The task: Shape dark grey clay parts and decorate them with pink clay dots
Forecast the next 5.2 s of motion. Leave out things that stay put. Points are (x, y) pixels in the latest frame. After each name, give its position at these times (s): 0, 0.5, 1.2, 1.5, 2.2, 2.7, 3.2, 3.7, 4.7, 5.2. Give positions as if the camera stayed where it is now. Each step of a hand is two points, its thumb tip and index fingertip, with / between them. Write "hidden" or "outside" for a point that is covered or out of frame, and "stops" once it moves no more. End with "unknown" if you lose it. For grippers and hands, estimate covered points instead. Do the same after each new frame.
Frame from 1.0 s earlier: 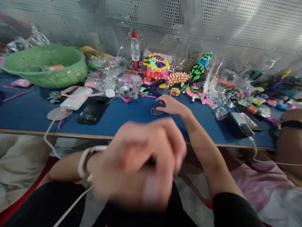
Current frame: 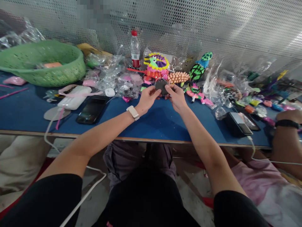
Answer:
flat dark grey clay disc: (161, 87) (156, 88) (158, 89) (159, 90) (160, 94) (161, 94) (162, 95) (161, 92) stops
left hand: (165, 89)/(161, 92) (156, 82)/(156, 88) (161, 90)/(161, 88) (161, 91)/(162, 89) (164, 88)/(161, 96) (163, 88)/(159, 97) (162, 88)/(159, 98) (162, 88)/(159, 88) (159, 85)/(158, 88) (160, 83)/(159, 89)
right hand: (163, 83)/(166, 90) (172, 80)/(168, 89) (165, 85)/(161, 88) (158, 90)/(160, 85) (159, 91)/(160, 86) (159, 88)/(158, 84) (161, 84)/(160, 83) (160, 87)/(159, 85) stops

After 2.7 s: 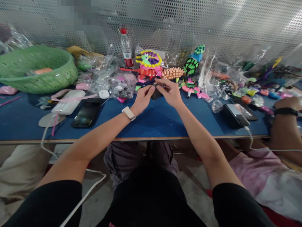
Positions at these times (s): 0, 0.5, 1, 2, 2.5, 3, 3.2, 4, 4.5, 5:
left hand: (156, 85)/(153, 95) (155, 85)/(154, 96) (156, 86)/(153, 86) (152, 83)/(152, 86) (153, 81)/(153, 87) (155, 82)/(153, 88) (155, 83)/(153, 87) (154, 82)/(152, 84) (156, 85)/(151, 90) unknown
right hand: (152, 86)/(152, 82) (154, 82)/(154, 81) (153, 85)/(153, 83) (154, 87)/(153, 86) (154, 85)/(153, 84) (153, 86)/(152, 84) (152, 86)/(153, 84) (154, 84)/(155, 85) (154, 84)/(155, 86) (159, 81)/(158, 83)

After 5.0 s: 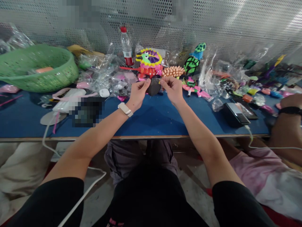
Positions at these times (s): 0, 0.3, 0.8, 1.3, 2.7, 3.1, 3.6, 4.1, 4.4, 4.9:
right hand: (159, 79)/(158, 82) (160, 79)/(158, 82) (159, 78)/(158, 81) (161, 75)/(161, 79) (161, 77)/(160, 81) (158, 78)/(159, 82) (156, 80)/(158, 83) (156, 81)/(156, 84) (155, 82)/(155, 85) (153, 84)/(154, 86)

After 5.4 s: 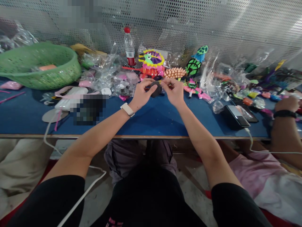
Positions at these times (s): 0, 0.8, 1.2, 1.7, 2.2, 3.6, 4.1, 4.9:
flat dark grey clay disc: (156, 89) (158, 86) (158, 86) (159, 84) (161, 82) (156, 80) (154, 80) (153, 81)
left hand: (158, 85)/(157, 87) (156, 83)/(155, 86) (157, 84)/(155, 90) (160, 87)/(153, 93) (159, 86)/(154, 92) (153, 80)/(151, 83) (152, 79)/(151, 81) (154, 80)/(153, 81)
right hand: (157, 81)/(158, 84) (162, 79)/(160, 82) (163, 78)/(161, 82) (166, 75)/(162, 80) (167, 76)/(164, 79) (160, 79)/(162, 81) (158, 81)/(160, 84) (156, 83)/(160, 86)

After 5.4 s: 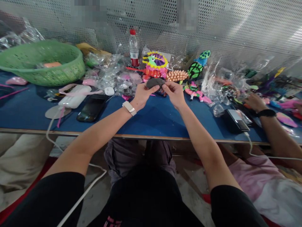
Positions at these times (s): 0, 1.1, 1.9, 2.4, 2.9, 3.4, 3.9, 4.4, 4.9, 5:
flat dark grey clay disc: (155, 84) (157, 82) (153, 109) stops
clear plastic bag of dark clay: (129, 90) (129, 90) (131, 91) (154, 90) (157, 92) stops
left hand: (161, 86)/(158, 84) (150, 76)/(153, 83) (133, 99)/(131, 92) (152, 96)/(148, 90) (157, 99)/(156, 89) (156, 100)/(157, 89) (156, 95)/(156, 90) stops
right hand: (161, 84)/(160, 89) (159, 84)/(161, 89) (155, 106)/(159, 109) (155, 95)/(155, 95) (153, 93)/(155, 93) (158, 93)/(155, 92) (154, 93)/(154, 89) stops

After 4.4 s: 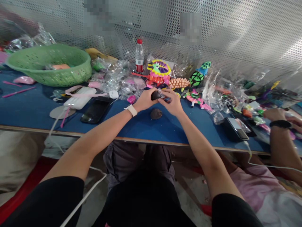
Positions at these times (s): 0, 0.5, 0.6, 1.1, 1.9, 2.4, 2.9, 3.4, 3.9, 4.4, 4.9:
clear plastic bag of dark clay: (160, 96) (160, 96) (160, 96) (161, 97) (160, 97) (159, 99) (159, 100) (159, 102) (159, 103) (161, 95) (162, 95)
left hand: (159, 100)/(158, 96) (158, 100)/(159, 96) (158, 101)/(159, 96) (159, 101)/(161, 95) (158, 102)/(161, 96) (158, 92)/(155, 98) (161, 92)/(158, 97) (161, 92)/(157, 98) (161, 93)/(158, 99) (156, 85)/(156, 93) (158, 86)/(156, 92)
right hand: (157, 99)/(156, 93) (157, 99)/(156, 95) (156, 100)/(156, 95) (156, 100)/(156, 95) (155, 103)/(153, 97) (155, 104)/(153, 99) (153, 108)/(151, 99) (152, 107)/(151, 101) (151, 109)/(149, 103) (156, 101)/(155, 93) (159, 100)/(157, 93)

